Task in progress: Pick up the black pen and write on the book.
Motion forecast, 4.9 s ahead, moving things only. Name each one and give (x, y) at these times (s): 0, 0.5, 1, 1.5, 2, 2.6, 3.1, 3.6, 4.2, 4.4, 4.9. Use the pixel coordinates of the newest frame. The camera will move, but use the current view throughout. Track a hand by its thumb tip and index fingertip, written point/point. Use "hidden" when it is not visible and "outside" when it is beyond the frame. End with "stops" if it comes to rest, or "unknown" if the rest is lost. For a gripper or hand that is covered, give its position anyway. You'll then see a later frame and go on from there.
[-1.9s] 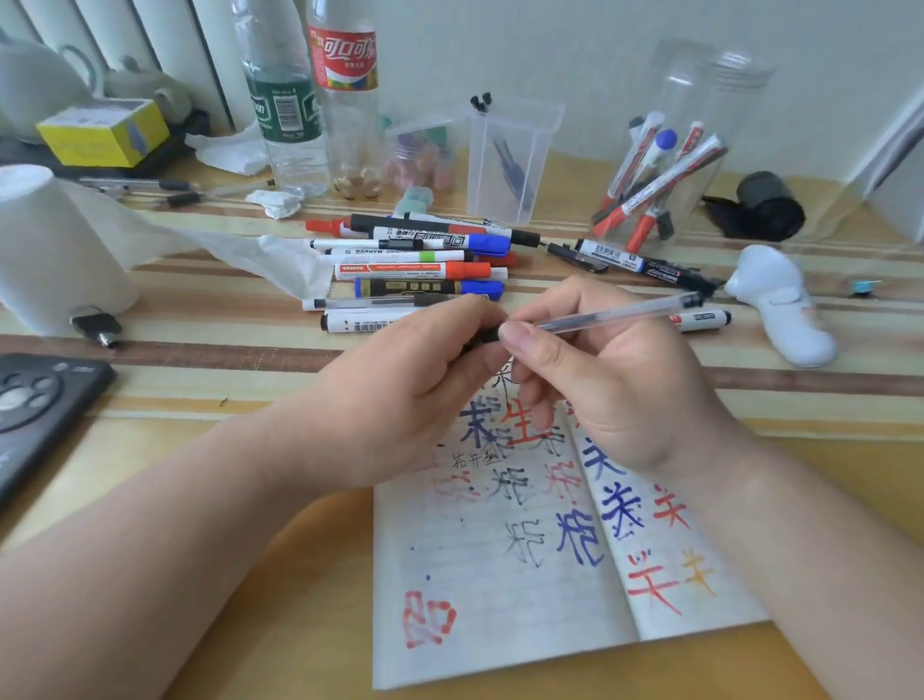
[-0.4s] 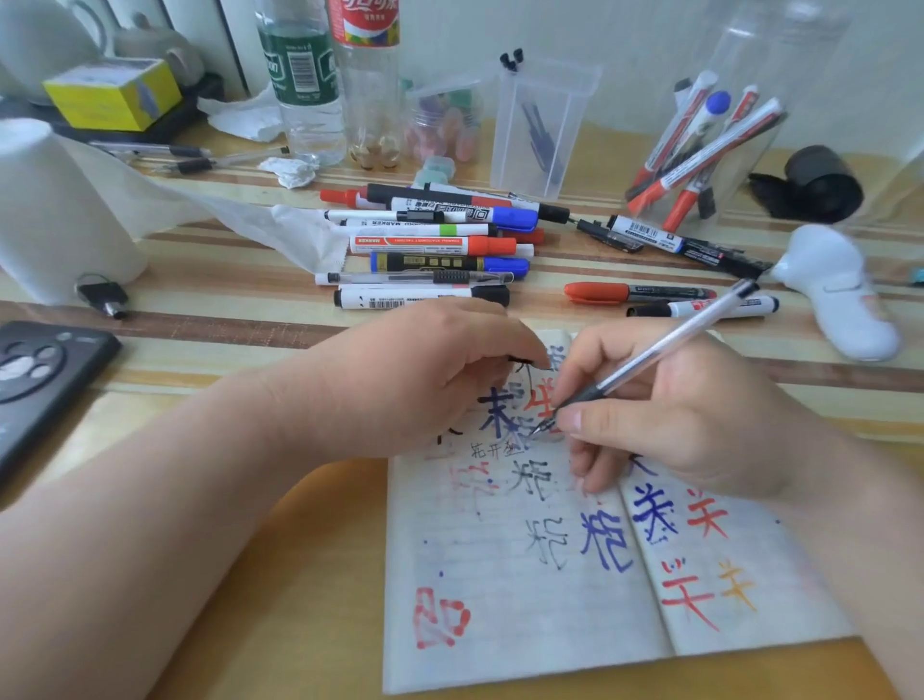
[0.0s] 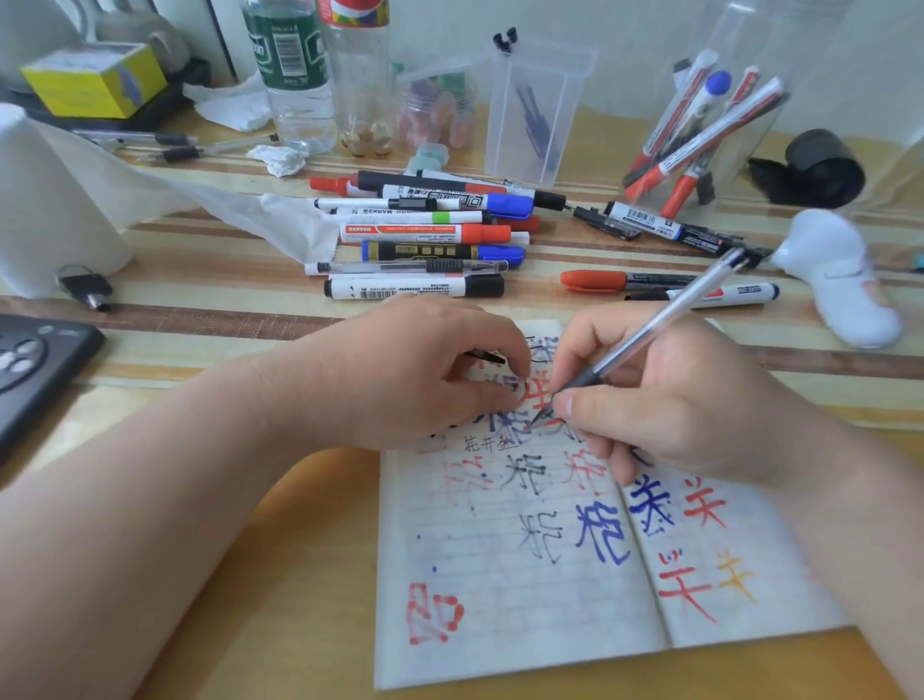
clear black gel pen: (640, 338) (628, 341) (628, 342) (627, 335) (624, 341) (628, 337) (622, 332) (703, 273) (688, 285) (687, 284) (656, 297)
left hand: (523, 397)/(533, 377) (533, 409)/(531, 369) (536, 407)/(531, 368) (534, 406)/(532, 369) (537, 408)/(531, 370) (539, 409)/(533, 372) (539, 410)/(534, 372) (499, 329)/(509, 320) (552, 356)/(526, 331) (554, 350)/(529, 334) (548, 349)/(529, 323)
right hand: (562, 402)/(560, 395) (530, 401)/(550, 401) (535, 398)/(557, 407) (539, 398)/(557, 399) (536, 397)/(557, 401) (542, 405)/(557, 406) (550, 413)/(566, 414) (596, 312)/(606, 302) (608, 310)/(610, 308) (603, 309)/(611, 310) (576, 283)/(589, 351)

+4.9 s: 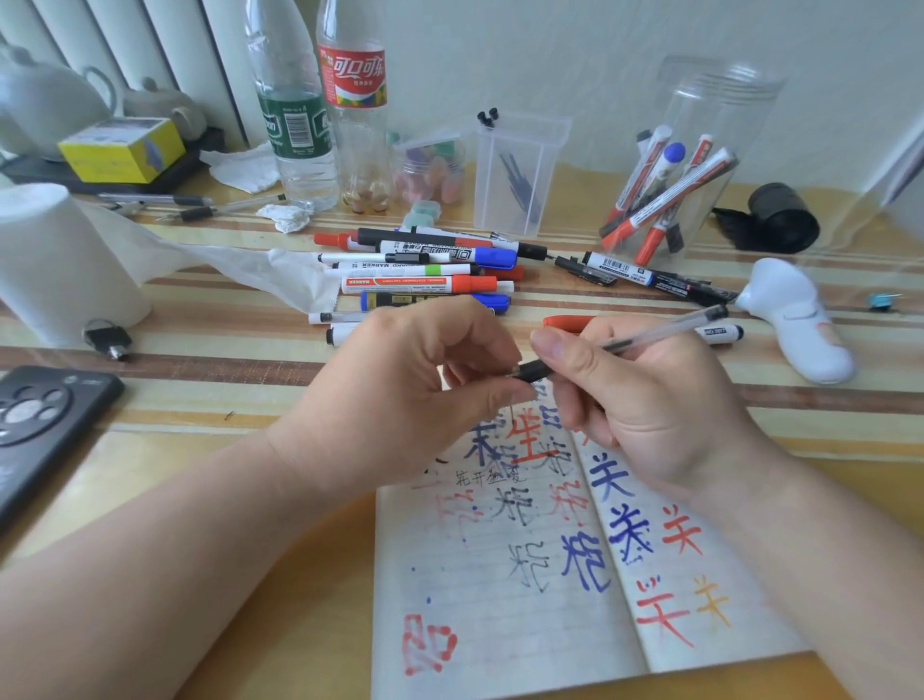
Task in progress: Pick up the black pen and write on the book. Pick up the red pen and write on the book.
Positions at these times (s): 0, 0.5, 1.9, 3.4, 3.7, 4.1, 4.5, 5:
clear black gel pen: (618, 345) (582, 322) (589, 257) hidden hidden hidden hidden hidden
red marker with dark barrel: (572, 323) (572, 323) (572, 323) (581, 410) (559, 359) (658, 323) (620, 400) (611, 403)
left hand: (527, 391)/(509, 368) (506, 368)/(507, 355) (513, 370)/(483, 395) (535, 407)/(527, 405) (520, 391)/(526, 398) (543, 372)/(537, 400) (536, 571)/(549, 428) (537, 574)/(548, 439)
right hand: (547, 334)/(563, 393) (595, 314)/(589, 312) (602, 270)/(596, 262) (539, 425)/(551, 371) (560, 371)/(545, 356) (662, 284)/(637, 332) (566, 421)/(560, 424) (556, 437)/(540, 434)

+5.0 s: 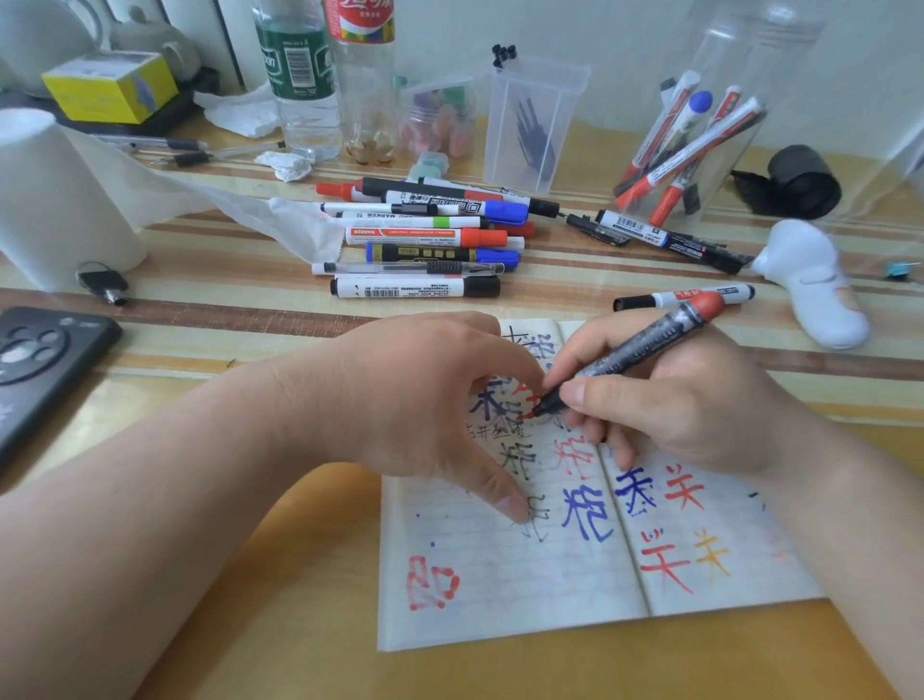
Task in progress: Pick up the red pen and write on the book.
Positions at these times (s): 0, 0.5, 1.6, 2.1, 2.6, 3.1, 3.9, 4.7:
red marker with dark barrel: (628, 354) (625, 347) (629, 344) (627, 354) (630, 352) (668, 310) (632, 326) (611, 326)
left hand: (547, 521)/(559, 394) (545, 523)/(562, 395) (545, 524)/(563, 390) (548, 521)/(567, 394) (553, 521)/(568, 387) (497, 373)/(550, 253) (566, 357)/(543, 351) (557, 342)/(548, 337)
right hand: (569, 389)/(552, 386) (552, 395)/(558, 400) (559, 395)/(577, 401) (550, 398)/(570, 406) (564, 398)/(575, 405) (610, 335)/(603, 317) (607, 334)/(603, 320) (570, 332)/(574, 333)

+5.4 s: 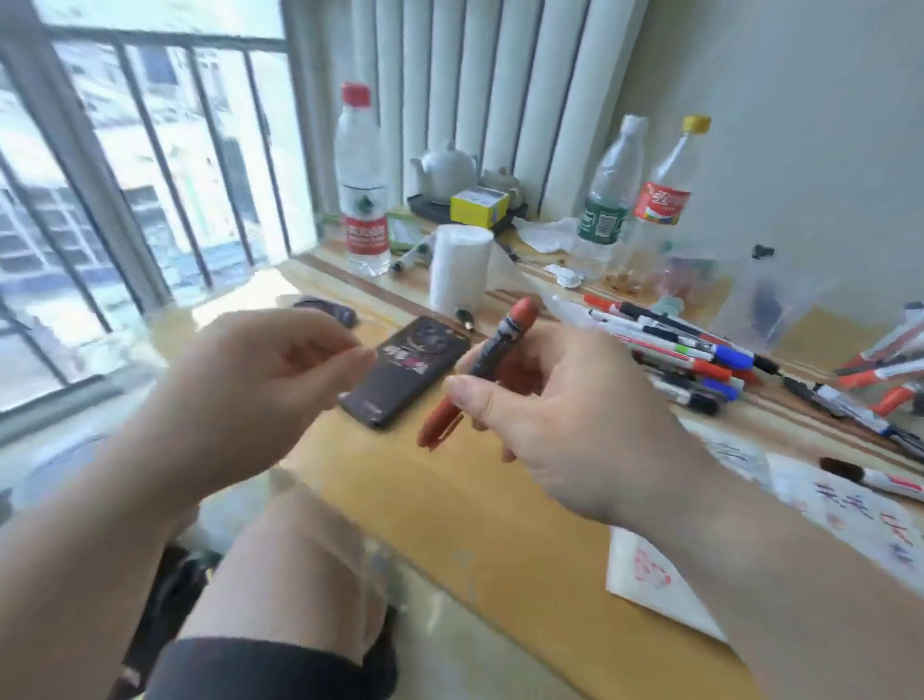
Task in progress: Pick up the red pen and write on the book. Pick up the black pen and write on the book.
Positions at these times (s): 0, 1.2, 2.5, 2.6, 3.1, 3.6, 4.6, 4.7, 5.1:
red marker with dark barrel: (479, 371) outside hidden hidden hidden hidden hidden hidden hidden
white marker with black cap and red logo: (875, 478) hidden hidden hidden (836, 461) (835, 445) (817, 446) (815, 446) (877, 446)
left hand: (390, 353)/(378, 362) outside (768, 441)/(791, 416) (791, 439)/(814, 423) (754, 525)/(752, 457) (725, 517)/(739, 469) (748, 443)/(769, 438) (755, 449)/(763, 446) (796, 478)/(785, 445)
right hand: (447, 371)/(456, 375) outside (798, 439)/(796, 422) (842, 446)/(836, 422) (867, 472)/(821, 423) (818, 438)/(814, 415) (783, 433)/(787, 434) (779, 430)/(784, 435) (812, 431)/(831, 440)

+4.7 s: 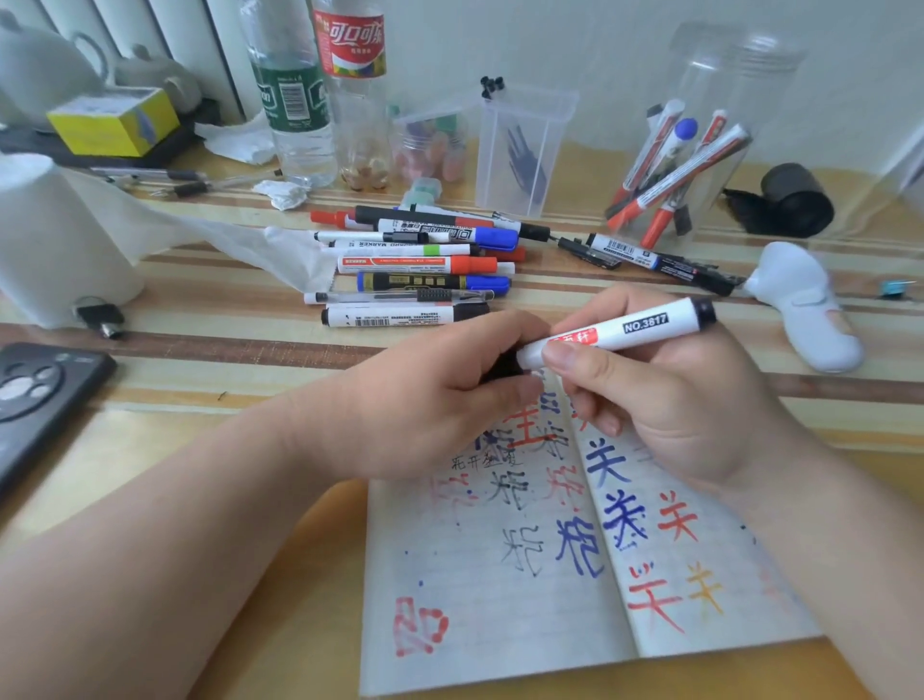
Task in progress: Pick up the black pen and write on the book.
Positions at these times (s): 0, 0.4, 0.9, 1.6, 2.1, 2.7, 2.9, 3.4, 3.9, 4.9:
white marker with black cap and red logo: (603, 336) (660, 321) (631, 373) (604, 376) (600, 399) (610, 374) (609, 388) (605, 391) (607, 392) (671, 314)
left hand: (537, 374)/(552, 358) (583, 405)/(568, 353) (554, 553)/(567, 393) (559, 544)/(572, 387) (556, 540)/(567, 389) (556, 540)/(573, 385) (554, 539)/(570, 382) (553, 535)/(567, 390) (556, 541)/(568, 385) (481, 321)/(499, 313)
right hand: (550, 345)/(561, 347) (586, 334)/(609, 337) (579, 419)/(565, 413) (538, 424)/(559, 427) (539, 445)/(547, 450) (552, 426)/(570, 430) (562, 442)/(565, 444) (549, 438)/(558, 445) (547, 436)/(556, 442) (602, 332)/(592, 320)

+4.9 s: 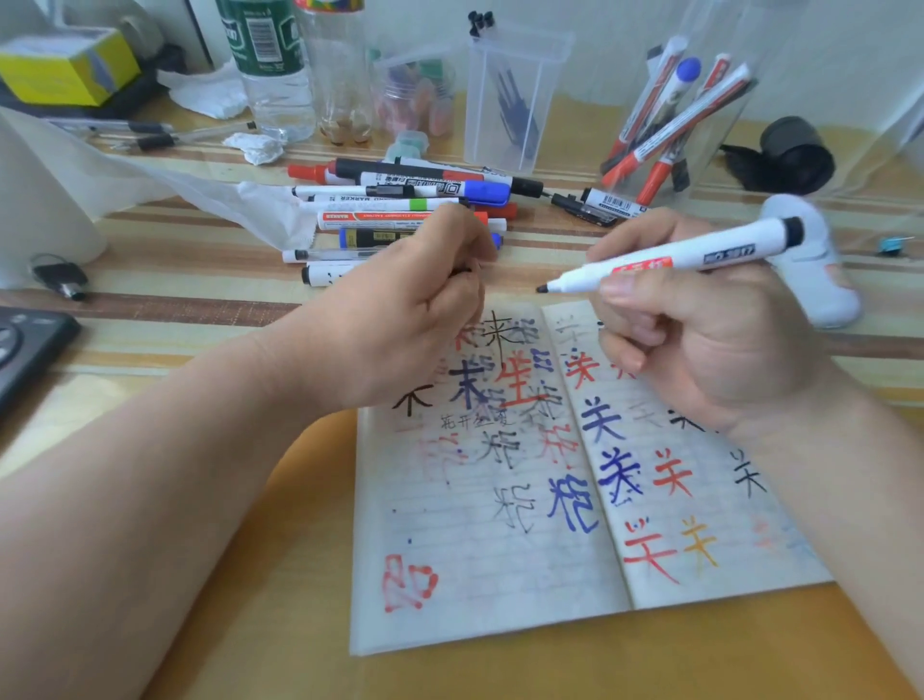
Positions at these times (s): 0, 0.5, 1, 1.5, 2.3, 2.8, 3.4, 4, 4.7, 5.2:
white marker with black cap and red logo: (674, 257) (667, 270) (629, 295) (618, 293) (574, 252) outside hidden hidden hidden hidden
white marker with black cap and barcode: (335, 273) (335, 273) (335, 273) (335, 273) (335, 273) (335, 273) (335, 273) (410, 263) (468, 223) (553, 278)
left hand: (471, 271)/(491, 264) (519, 350)/(514, 311) (542, 341)/(535, 336) (539, 345)/(538, 335) (541, 249)/(545, 267) (542, 121)/(551, 157) (663, 26)/(685, 59) (335, 162)/(356, 193) (488, 352)/(466, 386) (481, 308)/(458, 302)
right hand: (600, 280)/(590, 266) (616, 282)/(622, 282) (597, 311)/(583, 296) (577, 310)/(564, 295) (556, 241)/(556, 268) outside outside (479, 251)/(465, 239) (515, 266)/(520, 248) (489, 271)/(499, 286)

